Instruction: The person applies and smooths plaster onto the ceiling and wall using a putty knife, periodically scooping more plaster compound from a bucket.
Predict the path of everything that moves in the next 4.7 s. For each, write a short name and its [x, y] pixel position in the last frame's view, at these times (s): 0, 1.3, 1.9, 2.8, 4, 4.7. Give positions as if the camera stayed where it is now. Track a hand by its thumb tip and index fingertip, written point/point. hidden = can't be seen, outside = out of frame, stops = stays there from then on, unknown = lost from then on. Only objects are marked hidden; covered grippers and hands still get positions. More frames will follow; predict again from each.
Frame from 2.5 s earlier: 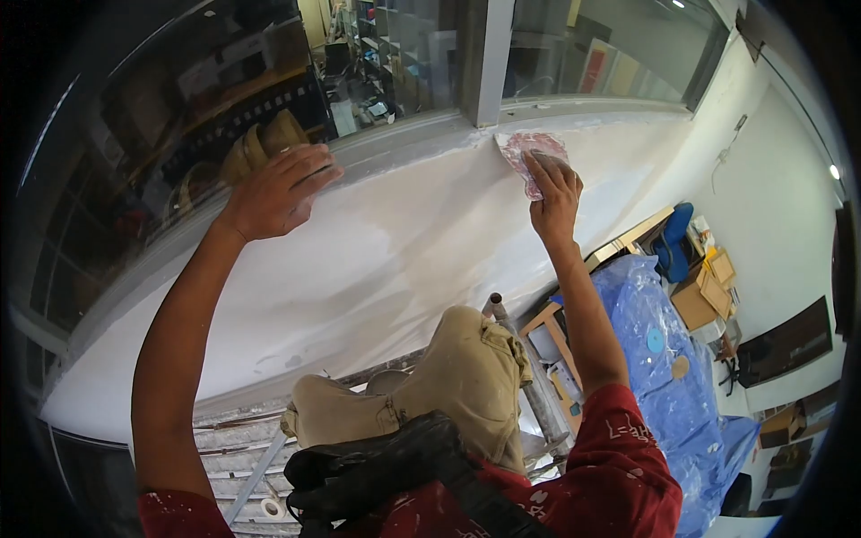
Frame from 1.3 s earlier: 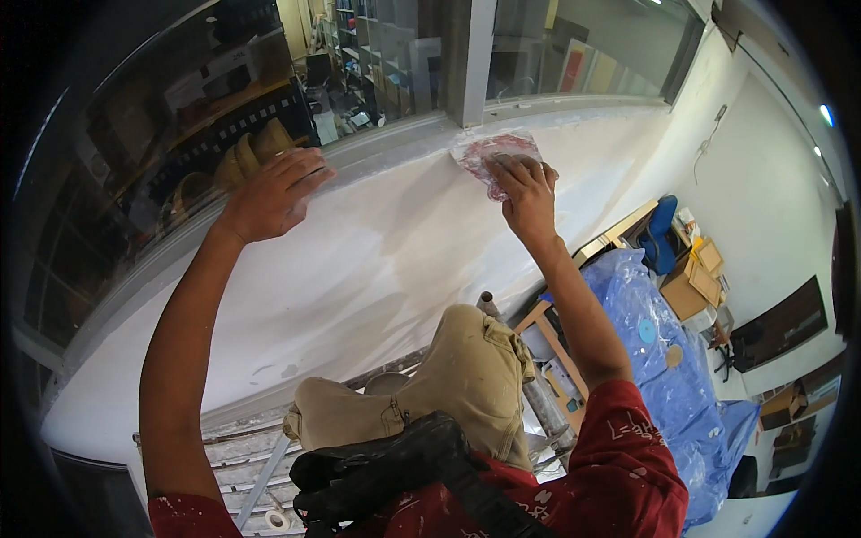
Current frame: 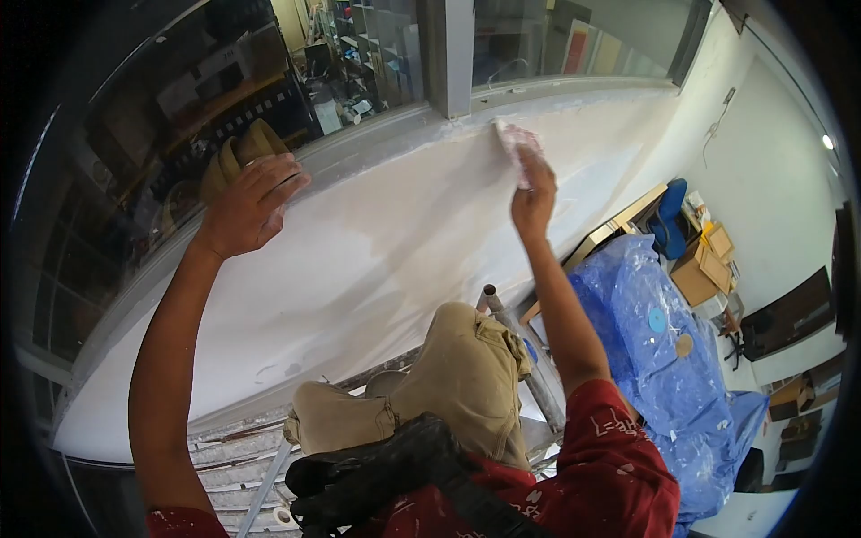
wide red plastic plaster scraper: [519, 149] [483, 154] [510, 194] [490, 148] [445, 189] [569, 138]
right hand: [529, 182]/[520, 148] [483, 195]/[468, 160] [520, 228]/[503, 196] [512, 182]/[485, 152] [458, 232]/[434, 193] [574, 168]/[575, 135]

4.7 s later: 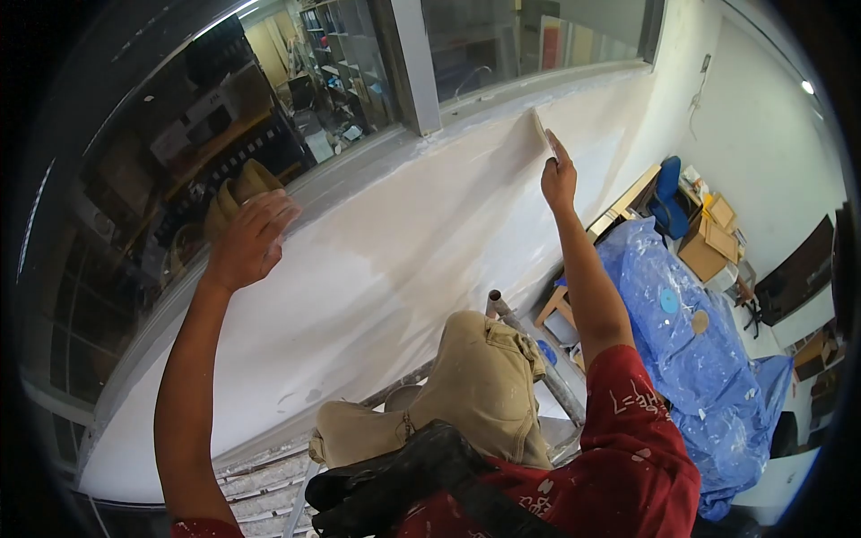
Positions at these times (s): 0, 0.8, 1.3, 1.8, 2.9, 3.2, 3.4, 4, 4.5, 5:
wide red plastic plaster scraper: [543, 134] [542, 219] [543, 154] [556, 211] [584, 126] [521, 144] [507, 187] [506, 222] [540, 137] [530, 152]
right hand: [553, 163]/[549, 131] [560, 220]/[551, 209] [543, 178]/[544, 156] [569, 217]/[560, 217] [578, 142]/[587, 124] [510, 175]/[526, 145] [510, 222]/[516, 186] [514, 256]/[510, 226] [535, 159]/[543, 134] [523, 182]/[530, 148]

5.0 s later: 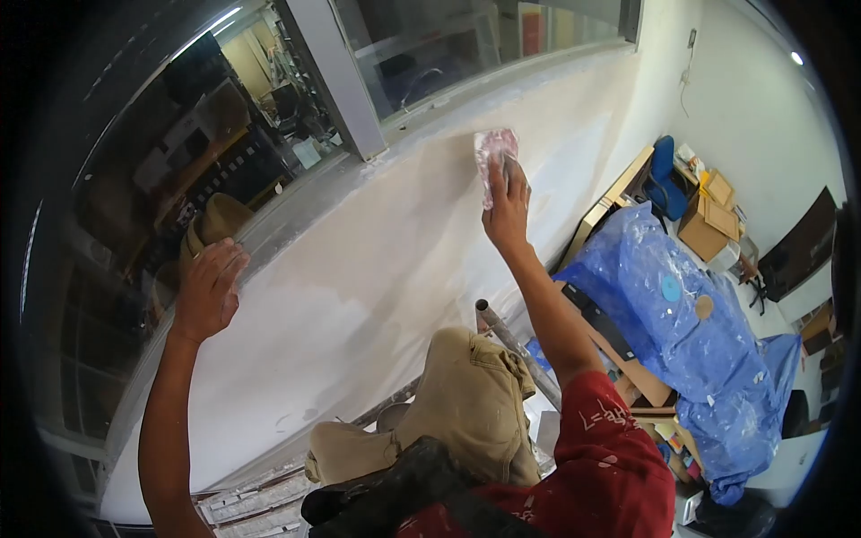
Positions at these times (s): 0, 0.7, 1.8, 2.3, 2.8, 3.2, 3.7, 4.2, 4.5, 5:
wide red plastic plaster scraper: [495, 159] [556, 129] [499, 224] [475, 244] [429, 366] [435, 371] [343, 359] [296, 415] [324, 442] [330, 439]
small metal putty knife: hidden hidden hidden hidden hidden hidden hidden [354, 452] [393, 432] [374, 425]
left hand: [226, 287]/[244, 259] [227, 289]/[245, 256] [227, 290]/[242, 257] [229, 292]/[244, 259] [232, 290]/[239, 259] outside/[184, 488] [217, 463]/[218, 430] [306, 427]/[317, 416] [321, 445]/[328, 440] [334, 449]/[330, 442]
right hand: [491, 192]/[494, 155] [546, 149]/[560, 125] [524, 227]/[510, 215] [497, 251]/[488, 251] [444, 369]/[439, 367] [456, 390]/[450, 385] [368, 388]/[363, 384] [308, 412]/[312, 420] [404, 431]/[393, 417] [390, 416]/[385, 410]

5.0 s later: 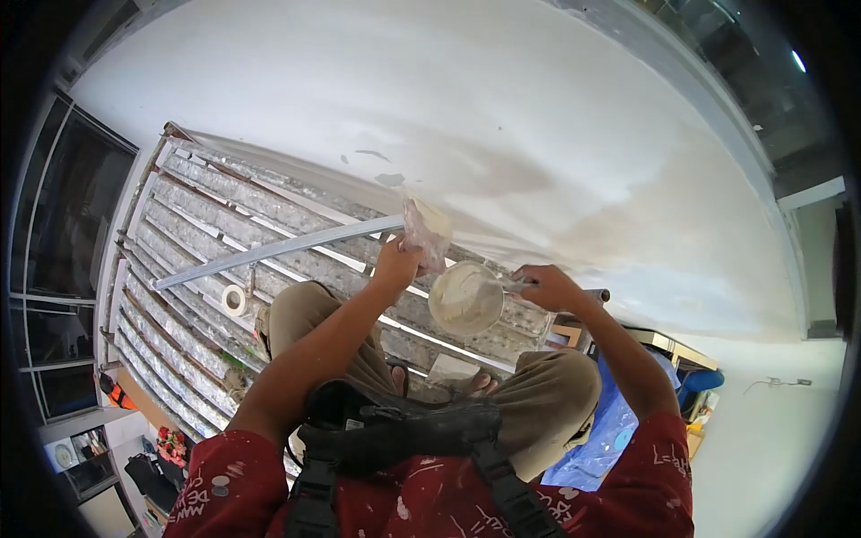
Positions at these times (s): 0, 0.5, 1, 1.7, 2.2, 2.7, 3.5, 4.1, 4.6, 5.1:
wide red plastic plaster scraper: [426, 234] [440, 256] [444, 260] [427, 254] [435, 242] [447, 243] [448, 260] [440, 240] stops
small metal putty knife: [503, 282] [477, 225] [477, 246] [477, 275] [474, 290] [489, 260] [496, 239] [492, 275] [504, 246] [496, 258]
left hand: [421, 247]/[417, 233] [431, 269]/[432, 250] [432, 274]/[431, 254] [421, 261]/[422, 260] [427, 259]/[424, 246] [441, 264]/[436, 242] [433, 282]/[436, 258] [428, 266]/[427, 247] [410, 238]/[420, 233] [405, 241]/[413, 235]
right hand: [522, 293]/[514, 279] [508, 244]/[492, 221] [504, 253]/[489, 231] [496, 292]/[486, 273] [497, 295]/[484, 289] [505, 273]/[502, 271] [514, 251]/[500, 255] [505, 281]/[497, 287] [511, 271]/[508, 253] [498, 277]/[499, 254]

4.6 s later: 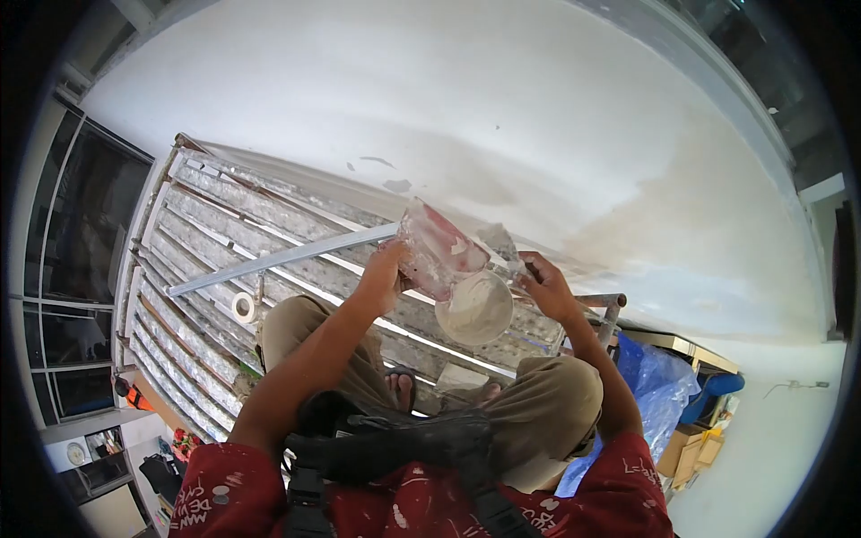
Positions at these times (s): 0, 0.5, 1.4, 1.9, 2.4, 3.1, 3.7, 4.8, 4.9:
wide red plastic plaster scraper: [439, 250] [434, 250] [435, 244] [588, 250] [721, 335] [807, 312] [833, 308] [793, 320] [795, 329]
small metal putty knife: [507, 252] [499, 265] [493, 302] hidden hidden hidden hidden hidden hidden
left hand: [408, 246]/[418, 240] [402, 248]/[410, 242] [395, 237]/[406, 234] [571, 265]/[571, 258] [748, 286]/[766, 271] [782, 180]/[809, 194] [779, 174]/[801, 184] stops
right hand: [517, 278]/[514, 259] [502, 284]/[503, 260] [500, 318]/[502, 299] [578, 290]/[570, 271] [718, 353]/[718, 342] [817, 322]/[810, 313] unknown

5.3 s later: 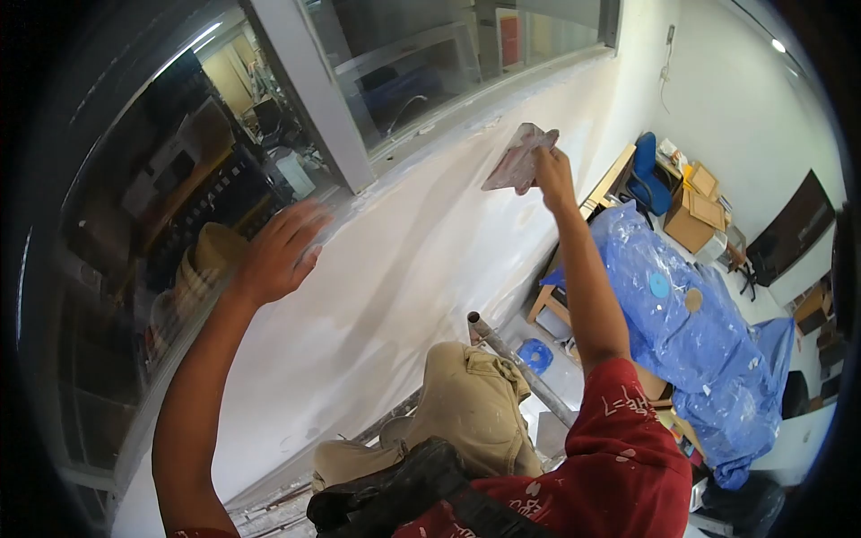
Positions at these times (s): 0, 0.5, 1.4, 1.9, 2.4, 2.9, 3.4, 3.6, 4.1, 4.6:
wide red plastic plaster scraper: [519, 160] [488, 106] [479, 151] [517, 180] [513, 90] [556, 107] [421, 197] [475, 232] [435, 211] [537, 111]
right hand: [536, 149]/[525, 153] [493, 66]/[487, 68] [480, 176]/[481, 144] [537, 169]/[526, 164] [526, 65]/[513, 67] [559, 119]/[561, 100] [438, 236]/[428, 195] [486, 251]/[478, 239] [433, 242]/[432, 208] [533, 130]/[533, 107]

